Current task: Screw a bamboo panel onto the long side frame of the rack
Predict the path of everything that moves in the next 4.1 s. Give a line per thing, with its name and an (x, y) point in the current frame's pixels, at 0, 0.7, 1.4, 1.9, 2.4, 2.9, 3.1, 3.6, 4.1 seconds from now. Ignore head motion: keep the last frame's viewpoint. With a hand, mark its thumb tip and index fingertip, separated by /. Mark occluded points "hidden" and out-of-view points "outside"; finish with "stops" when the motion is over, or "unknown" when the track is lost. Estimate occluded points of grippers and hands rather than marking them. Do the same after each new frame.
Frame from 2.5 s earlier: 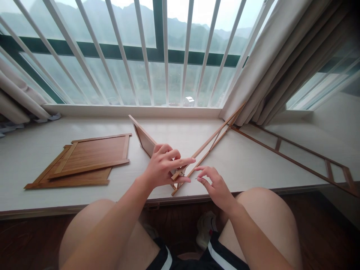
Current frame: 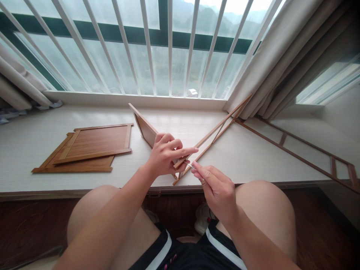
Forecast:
bamboo panel: (147, 130) (148, 131) (143, 135) stops
left hand: (186, 159)/(197, 150) (189, 160)/(198, 151) (189, 162)/(195, 149) (189, 163)/(194, 151) (188, 166)/(196, 153) (186, 164)/(196, 153) (186, 164)/(196, 153) (187, 165)/(196, 153) (189, 168)/(196, 152)
right hand: (201, 177)/(193, 163) (194, 172)/(199, 188) (195, 170)/(200, 185) (193, 173)/(198, 184) (193, 175)/(197, 184) (196, 176)/(202, 188) (198, 177)/(203, 188) (202, 174)/(199, 191) (198, 178)/(197, 189)

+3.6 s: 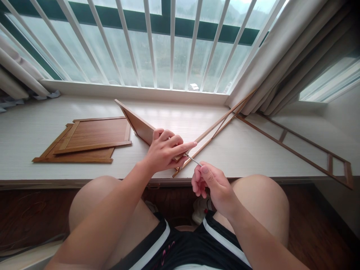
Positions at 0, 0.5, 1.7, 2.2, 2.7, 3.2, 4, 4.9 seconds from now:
long bamboo side frame: (212, 133) (212, 133) (209, 135) (207, 134) (207, 133) (207, 133) (205, 133) (204, 136)
left hand: (187, 157)/(197, 145) (189, 159)/(196, 145) (188, 159)/(197, 144) (188, 157)/(196, 145) (188, 157)/(196, 144) (187, 157)/(196, 144) (174, 147)/(183, 149) (180, 160)/(183, 155)
right hand: (202, 165)/(198, 181) (198, 169)/(197, 180) (196, 170)/(200, 154) (203, 173)/(201, 170) (202, 175)/(193, 168) (200, 172)/(202, 168) (197, 165)/(198, 187) (197, 172)/(195, 181)

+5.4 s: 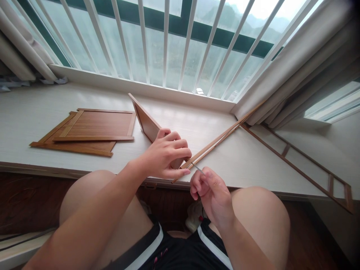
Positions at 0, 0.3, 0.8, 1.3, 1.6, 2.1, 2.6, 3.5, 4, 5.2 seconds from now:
metal hex key: (199, 169) (199, 172) (198, 170) (203, 176) (204, 175) (203, 176) (201, 173) (204, 177) (202, 172) (200, 168)
right hand: (208, 171)/(203, 187) (206, 177)/(207, 190) (199, 177)/(214, 187) (199, 182)/(206, 189) (205, 184)/(198, 188) (202, 182)/(194, 176) (206, 179)/(205, 193) (210, 185)/(208, 197) (211, 178)/(205, 195) (206, 179)/(201, 177)

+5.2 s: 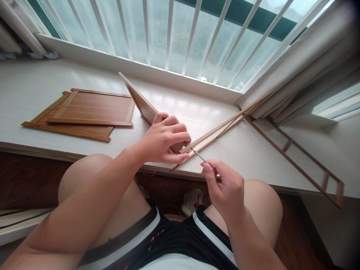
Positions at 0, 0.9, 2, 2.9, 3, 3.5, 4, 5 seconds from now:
bamboo panel: (147, 110) (148, 110) (143, 106) (145, 113) (145, 114) (146, 117) (146, 118) (156, 115)
long bamboo side frame: (217, 131) (218, 132) (218, 129) (222, 131) (221, 132) (224, 132) (225, 132) (234, 129)
metal hex key: (201, 157) (202, 165) (198, 157) (202, 161) (202, 161) (204, 163) (205, 162) (210, 161)
small dark screw: (192, 149) (194, 153) (191, 149) (197, 156) (197, 156) (199, 158) (200, 158) (203, 154)
left hand: (190, 157)/(186, 145) (192, 161)/(188, 148) (183, 141)/(186, 142) (187, 147)/(193, 149) (187, 147)/(194, 149) (197, 170)/(193, 150) (197, 163)/(192, 151) (201, 162)/(197, 148)
right hand: (206, 169)/(202, 166) (199, 168)/(194, 172) (203, 162)/(201, 179) (204, 167)/(198, 169) (205, 167)/(199, 167) (205, 167)/(199, 165) (211, 165)/(205, 162) (214, 163)/(209, 172)

